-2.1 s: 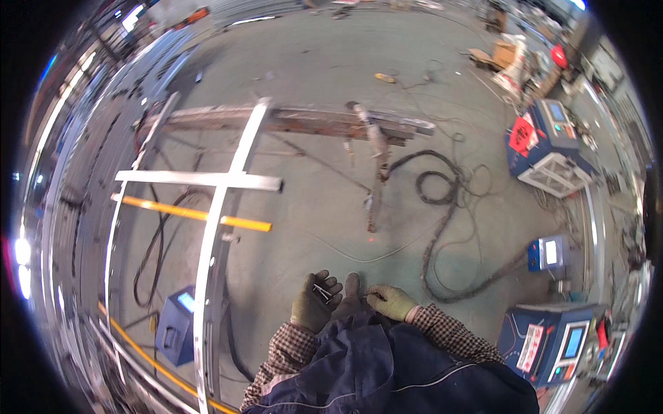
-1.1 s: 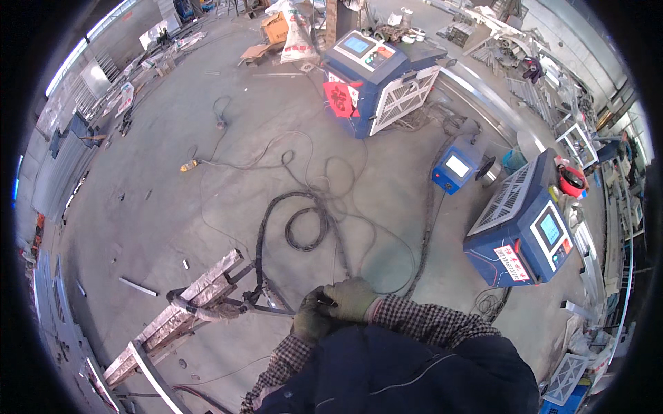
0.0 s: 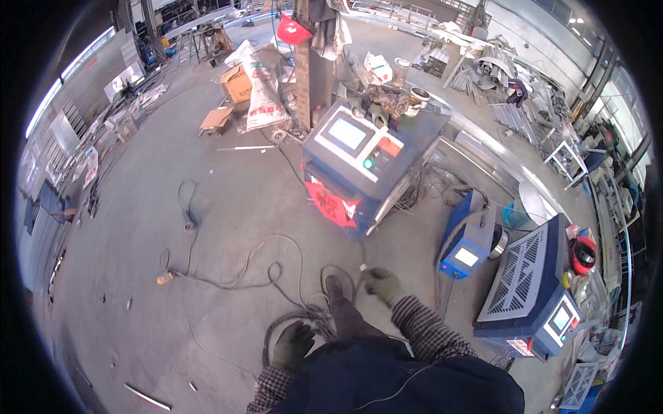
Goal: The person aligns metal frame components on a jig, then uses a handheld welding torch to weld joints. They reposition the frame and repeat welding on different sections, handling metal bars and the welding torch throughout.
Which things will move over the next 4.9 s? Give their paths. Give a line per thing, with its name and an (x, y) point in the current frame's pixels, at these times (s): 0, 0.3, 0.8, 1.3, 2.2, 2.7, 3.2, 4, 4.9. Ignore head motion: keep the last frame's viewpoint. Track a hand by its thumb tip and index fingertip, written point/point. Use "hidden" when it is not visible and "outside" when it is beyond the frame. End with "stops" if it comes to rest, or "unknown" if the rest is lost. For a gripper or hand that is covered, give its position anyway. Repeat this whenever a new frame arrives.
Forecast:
left hand: (299, 334)/(302, 324) (255, 319)/(258, 322) (249, 296)/(253, 301) (207, 236)/(211, 242) (162, 219)/(162, 220) (142, 205)/(145, 208) (129, 204)/(133, 204) (98, 243)/(102, 244) (83, 308)/(87, 307)
right hand: (363, 274)/(362, 276) (406, 171)/(407, 177) (410, 143)/(412, 135) (297, 195)/(302, 198) (194, 139)/(199, 143) (186, 142)/(191, 146) (148, 139)/(151, 141) (109, 188)/(111, 189) (71, 261)/(75, 260)

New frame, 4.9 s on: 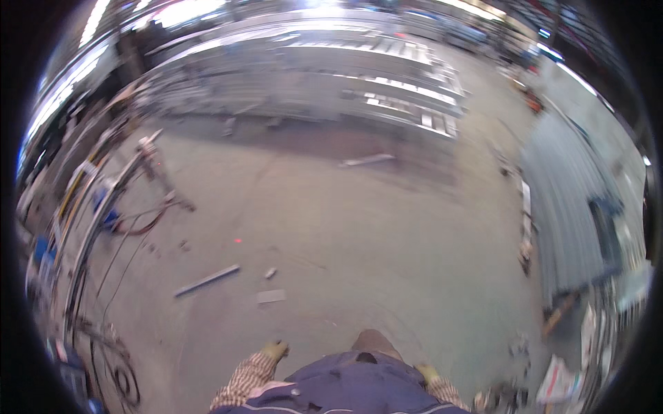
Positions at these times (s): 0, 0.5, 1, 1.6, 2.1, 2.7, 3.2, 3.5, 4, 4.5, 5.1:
left hand: (285, 345)/(286, 349) (280, 300)/(284, 307) (245, 243)/(246, 251) (212, 181)/(213, 190) (187, 135)/(189, 141) (168, 141)/(170, 146) (159, 149)/(161, 153) (144, 137)/(145, 140) (135, 135)/(137, 138) (128, 147)/(130, 150) (113, 149)/(114, 152)
right hand: (411, 364)/(413, 365) (400, 251)/(401, 256) (335, 185)/(336, 190) (289, 153)/(292, 157) (237, 120)/(239, 124) (226, 124)/(228, 125) (188, 108)/(189, 111) (190, 116)/(192, 118) (165, 113)/(167, 115) (148, 120)/(150, 121) (136, 128)/(138, 128)

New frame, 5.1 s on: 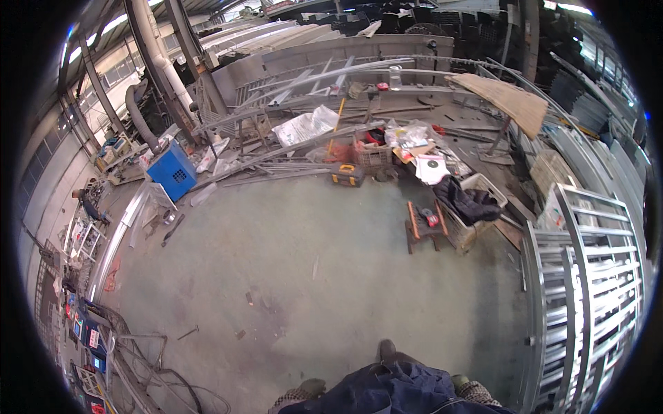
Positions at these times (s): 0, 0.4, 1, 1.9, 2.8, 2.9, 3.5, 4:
straight silver rectangular metal tube: (293, 86) (293, 86) (293, 86) (293, 86) (288, 88) (285, 89) (284, 92) (287, 98)
left hand: (324, 382)/(324, 383) (308, 332)/(309, 337) (280, 224)/(282, 231) (269, 156)/(269, 162) (279, 114)/(274, 116) (277, 115)/(272, 118) stops
right hand: (444, 387)/(445, 385) (413, 255)/(414, 260) (382, 247)/(387, 251) (292, 143)/(294, 149) (282, 121)/(279, 127) (282, 120)/(280, 125) (284, 109)/(285, 113) (288, 98)/(290, 98)

